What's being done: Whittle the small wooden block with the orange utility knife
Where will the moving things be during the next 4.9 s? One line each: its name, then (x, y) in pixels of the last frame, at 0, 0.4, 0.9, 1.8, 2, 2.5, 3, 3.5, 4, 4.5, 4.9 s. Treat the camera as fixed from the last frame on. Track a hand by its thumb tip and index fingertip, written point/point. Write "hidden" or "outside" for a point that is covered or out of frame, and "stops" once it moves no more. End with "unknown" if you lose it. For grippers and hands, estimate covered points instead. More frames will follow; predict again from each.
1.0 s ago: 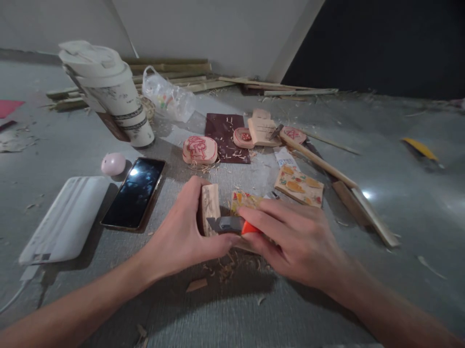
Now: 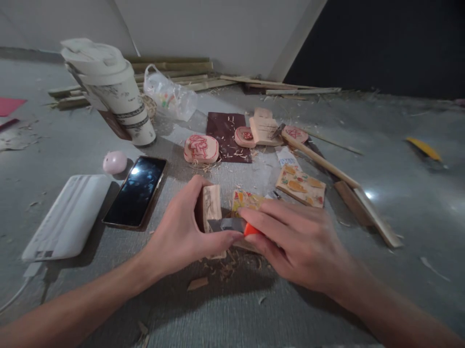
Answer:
left hand: (238, 229)/(215, 204) (239, 228)/(214, 205) (237, 228)/(215, 204) (240, 228)/(216, 202) (240, 232)/(218, 202) (240, 235)/(216, 204) (239, 233)/(214, 203) (239, 230)/(216, 206) (237, 225)/(217, 202) (238, 224)/(223, 203) (237, 225)/(227, 201)
right hand: (252, 234)/(244, 221) (249, 233)/(243, 219) (247, 236)/(243, 219) (252, 228)/(246, 215) (254, 230)/(247, 220) (251, 233)/(243, 221) (250, 234)/(246, 223) (250, 232)/(247, 219) (247, 229)/(245, 216) (246, 228)/(241, 211) (245, 230)/(241, 212)

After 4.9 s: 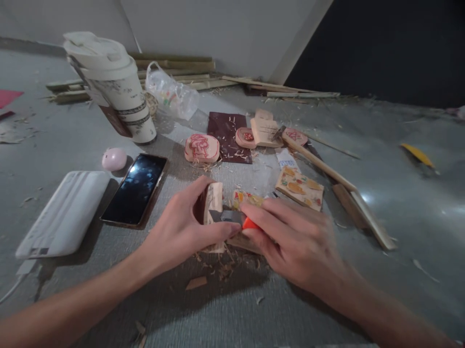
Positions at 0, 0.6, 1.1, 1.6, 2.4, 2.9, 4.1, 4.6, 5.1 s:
small wooden block: (214, 212) (210, 217) (212, 217) (208, 221) (210, 225) (208, 224) (216, 233) (214, 229) (214, 229)
orange utility knife: (247, 222) (250, 223) (248, 225) (261, 215) (245, 222) (261, 211) (264, 211) stops
left hand: (239, 225)/(228, 201) (237, 228)/(219, 202) (234, 234)/(221, 203) (229, 229)/(220, 199) (235, 223)/(223, 204) (232, 222)/(222, 192) (212, 215)/(217, 224) (202, 187)/(198, 209) (211, 194)/(207, 201)
right hand: (246, 230)/(242, 212) (249, 227)/(242, 216) (246, 228)/(241, 217) (259, 216)/(249, 203) (245, 228)/(240, 217) (252, 217)/(250, 206) (244, 213)/(259, 216) stops

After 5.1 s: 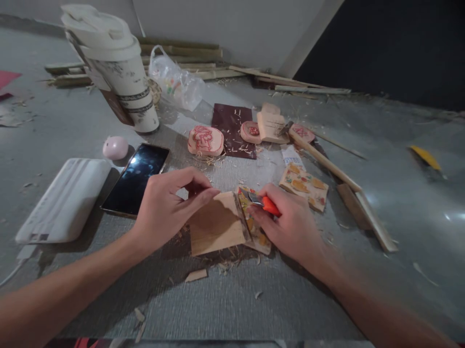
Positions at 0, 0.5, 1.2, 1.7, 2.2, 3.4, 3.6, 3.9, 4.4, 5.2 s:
small wooden block: (217, 223) (217, 223) (217, 223) (217, 223) (223, 219) (233, 203) (232, 200) (219, 189) (212, 190) (219, 203)
orange utility knife: (267, 204) (267, 204) (267, 204) (267, 204) (270, 199) (256, 215) (253, 217) (263, 202) (262, 198) (265, 205)
left hand: (215, 187)/(210, 195) (209, 186)/(213, 186) (208, 179)/(211, 185) (208, 182)/(213, 186) (233, 234)/(233, 192) (226, 235)/(243, 175) (227, 219)/(244, 182) (220, 198)/(218, 202) (215, 191)/(205, 202) (221, 210)/(211, 217)
right hand: (249, 206)/(262, 209) (248, 205)/(260, 207) (249, 206)/(260, 207) (248, 205)/(260, 208) (253, 201)/(262, 203) (248, 223)/(244, 211) (246, 227)/(240, 211) (259, 211)/(248, 197) (257, 204)/(251, 192) (259, 213)/(261, 213)

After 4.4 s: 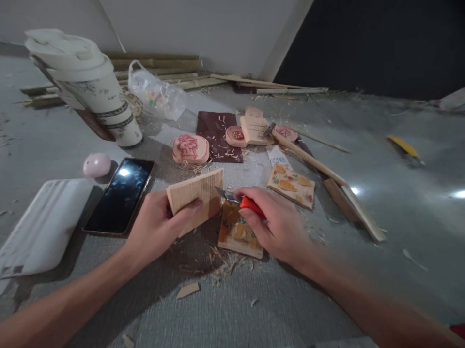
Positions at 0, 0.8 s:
small wooden block: (197, 199) (206, 212)
left hand: (199, 201)/(192, 212) (209, 219)/(200, 226)
right hand: (242, 209)/(237, 197) (241, 220)/(247, 218)

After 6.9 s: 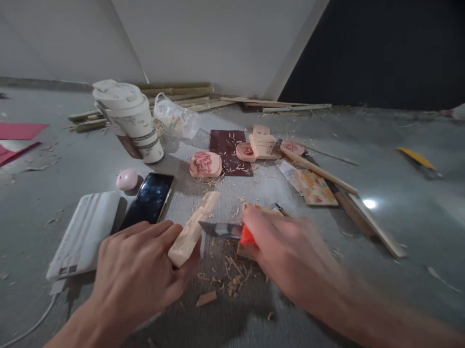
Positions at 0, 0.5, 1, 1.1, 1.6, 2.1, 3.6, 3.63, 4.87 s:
small wooden block: (194, 229) (201, 237) (198, 227) (197, 225) (212, 217) (205, 209) stops
orange utility knife: (246, 233) (260, 206) (267, 192) (274, 183) (286, 184) (271, 220) (271, 204) (271, 204) (272, 229)
yellow patterned wooden tile: (254, 233) (254, 233) (254, 233) (254, 233) (254, 233) (254, 233) (254, 233) (254, 233) (255, 242)
left hand: (195, 237)/(182, 243) (197, 254)/(182, 265) unknown
right hand: (254, 235)/(255, 248) (262, 202)/(271, 213) (264, 194)/(270, 199) (267, 188)/(276, 191) (281, 187)/(288, 192) (272, 220)/(278, 224) (270, 210)/(275, 214) (269, 209)/(276, 213) (269, 263)/(266, 233)

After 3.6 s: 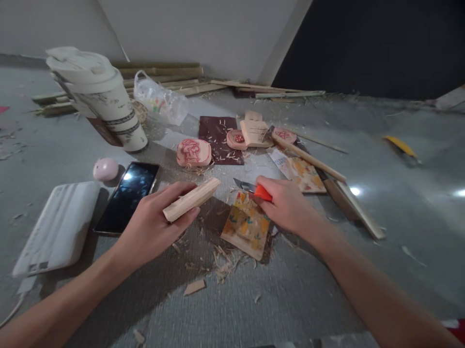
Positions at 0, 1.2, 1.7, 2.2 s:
small wooden block: (192, 200) (191, 198) (191, 198) (172, 185)
orange utility knife: (260, 192) (261, 216) (261, 211) (281, 203)
yellow patterned wooden tile: (247, 225) (243, 230) (243, 226) (234, 222)
left hand: (195, 206)/(199, 193) (196, 206)/(201, 192) (198, 206)/(201, 192) (182, 191)/(178, 183)
right hand: (259, 197)/(265, 201) (257, 250)/(255, 220) (250, 248)/(252, 211) (247, 209)/(280, 212)

